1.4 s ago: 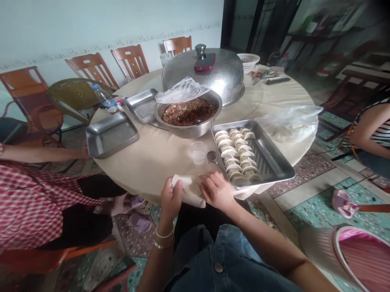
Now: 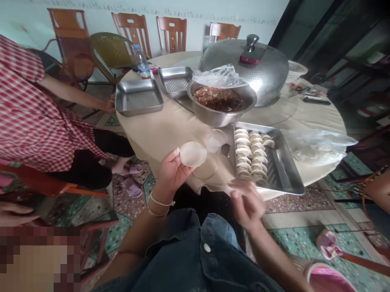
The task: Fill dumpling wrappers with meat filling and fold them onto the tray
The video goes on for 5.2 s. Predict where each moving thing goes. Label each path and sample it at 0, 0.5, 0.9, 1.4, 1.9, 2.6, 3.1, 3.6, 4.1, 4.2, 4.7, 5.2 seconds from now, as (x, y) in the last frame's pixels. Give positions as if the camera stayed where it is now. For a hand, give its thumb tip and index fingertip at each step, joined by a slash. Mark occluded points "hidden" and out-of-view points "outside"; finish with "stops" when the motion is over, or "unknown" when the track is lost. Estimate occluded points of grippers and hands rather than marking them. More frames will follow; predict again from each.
round dumpling wrapper: (193, 154) (206, 140) (210, 137) (212, 138) (212, 139) (212, 135) (212, 135) (212, 137) (211, 141) (210, 141) (190, 144) (203, 139)
long metal spoon: hidden hidden hidden (224, 93) (230, 96) (242, 107) (232, 150) (239, 140) (237, 104) (235, 106) (240, 106) (240, 106)
left hand: (179, 148)/(189, 142) (192, 131)/(207, 127) (198, 129)/(213, 127) (199, 132)/(212, 129) (200, 133)/(214, 130) (201, 128)/(216, 124) (200, 129)/(213, 122) (200, 130)/(216, 127) (199, 132)/(215, 130) (198, 132)/(213, 130) (178, 138)/(187, 129) (190, 133)/(203, 126)
right hand: (234, 190)/(229, 185) (222, 107)/(220, 103) (222, 108)/(221, 110) (230, 80)/(229, 96) (246, 73)/(240, 90) (262, 87)/(252, 98) (249, 166)/(240, 163) (263, 144)/(257, 139) (244, 98)/(244, 105) (236, 103)/(239, 109) (214, 153)/(214, 139) (218, 163)/(214, 142)

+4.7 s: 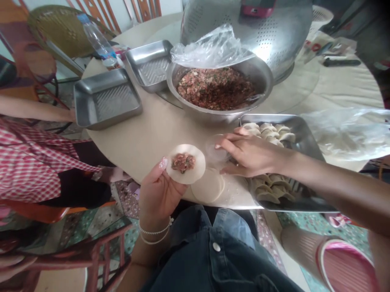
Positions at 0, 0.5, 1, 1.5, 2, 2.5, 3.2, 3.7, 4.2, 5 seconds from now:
round dumpling wrapper: (185, 164) (202, 157) (209, 165) (190, 161) (212, 171) (188, 164) (208, 166) (218, 171) (232, 182) (225, 193)
left hand: (167, 159)/(178, 142) (183, 151)/(200, 136) (190, 156)/(212, 150) (170, 157)/(187, 148) (191, 158)/(219, 152) (163, 158)/(186, 146) (180, 155)/(216, 146) (191, 157)/(227, 154) (201, 162)/(238, 157) (213, 172)/(250, 175)
right hand: (220, 171)/(216, 149) (231, 201)/(221, 173) (227, 188)/(220, 149) (219, 176)/(213, 147) (224, 203)/(210, 164) (213, 171)/(211, 147) (234, 241)/(217, 199) (252, 229)/(242, 209) (253, 203)/(244, 210) (234, 189)/(228, 183)

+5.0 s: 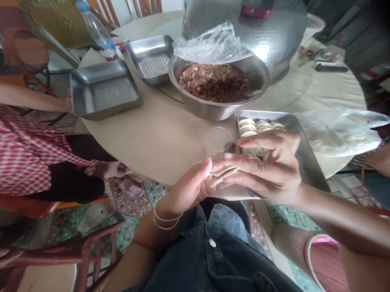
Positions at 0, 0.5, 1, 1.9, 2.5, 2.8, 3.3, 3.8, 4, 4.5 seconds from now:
round dumpling wrapper: (222, 175) (227, 154) (228, 163) (225, 156) (227, 160) (229, 164) (228, 167) (225, 167) stops
left hand: (211, 155)/(246, 158) (204, 159)/(229, 137) (212, 160)/(240, 148) (243, 180)/(222, 134) (241, 178)/(230, 134) (234, 177)/(236, 150) (232, 170)/(240, 158) (222, 164)/(229, 160) (224, 163)/(232, 163) (221, 167)/(221, 163)
right hand: (230, 174)/(226, 165) (238, 154)/(239, 151) (235, 162)/(236, 147) (234, 159)/(230, 154) (230, 160)/(223, 150) (237, 166)/(225, 166) (242, 207)/(235, 153) (211, 218)/(233, 156) (212, 215)/(235, 154) (220, 212)/(228, 156)

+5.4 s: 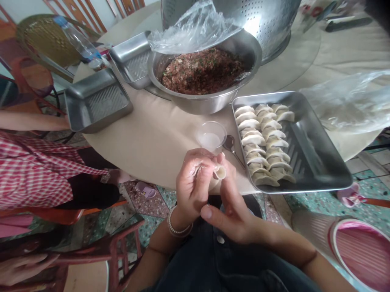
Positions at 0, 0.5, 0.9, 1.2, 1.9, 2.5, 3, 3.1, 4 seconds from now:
round dumpling wrapper: (213, 171) (212, 169) (217, 180) (215, 178) (223, 196) (261, 164) (285, 124) stops
left hand: (207, 168)/(217, 167) (202, 177)/(213, 154) (210, 159)/(234, 158) (208, 158)/(226, 157) (221, 174)/(254, 180) (208, 169)/(228, 151) (180, 168)/(184, 159) (183, 167)/(185, 158) (196, 171)/(195, 160)
right hand: (199, 216)/(223, 157) (220, 177)/(218, 165) (229, 180)/(225, 178) (219, 186)/(223, 167) (233, 203)/(227, 200) (275, 166)/(274, 159) (290, 121)/(288, 117) (289, 121)/(287, 115) (279, 153)/(274, 143)

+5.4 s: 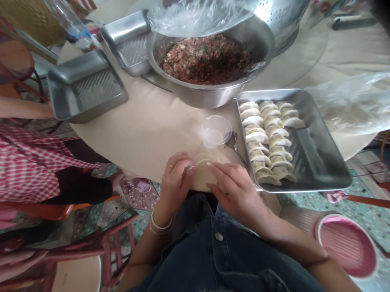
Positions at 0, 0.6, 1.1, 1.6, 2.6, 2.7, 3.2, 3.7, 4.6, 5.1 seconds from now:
long metal spoon: (255, 67) (255, 67) (255, 67) (255, 67) (255, 67) (255, 67) (255, 67) (255, 67) (245, 61) (223, 28)
round dumpling wrapper: (204, 172) (204, 172) (203, 172) (202, 174) (204, 173) (204, 174) (208, 181) (212, 181) (194, 160) (205, 163)
left hand: (191, 167)/(194, 166) (193, 172)/(197, 171) (193, 177)/(192, 167) (189, 174)/(187, 160) (196, 170)/(196, 157) (198, 172)/(198, 159) (191, 159)/(191, 151) (196, 222)/(215, 214) (167, 153)/(194, 145) (180, 155)/(200, 149)
right hand: (211, 183)/(204, 168) (207, 172)/(200, 166) (205, 174)/(196, 169) (200, 174)/(195, 171) (208, 177)/(203, 177) (209, 175)/(203, 176) (223, 206)/(217, 205) (233, 184)/(221, 179) (243, 66)/(247, 62) (235, 10)/(245, 35)

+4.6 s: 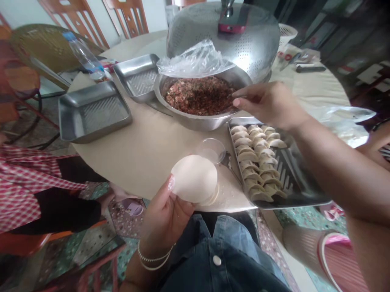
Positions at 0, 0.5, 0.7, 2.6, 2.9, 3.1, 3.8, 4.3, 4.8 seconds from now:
long metal spoon: (232, 99) (215, 77) (216, 84) hidden hidden (241, 100) (239, 106) stops
round dumpling wrapper: (194, 178) (204, 181) (202, 181) (213, 172) (214, 175) (219, 182) (182, 177) (201, 171) (206, 181)
left hand: (170, 173)/(194, 165) (181, 174)/(199, 169) (180, 174)/(198, 166) (196, 163)/(217, 154) (197, 165)/(216, 159) (198, 169)/(220, 162) (165, 173)/(180, 163) (182, 166)/(199, 157) (187, 170)/(209, 163)
right hand: (231, 102)/(234, 98) (223, 68)/(231, 80) (219, 77)/(225, 87) unknown

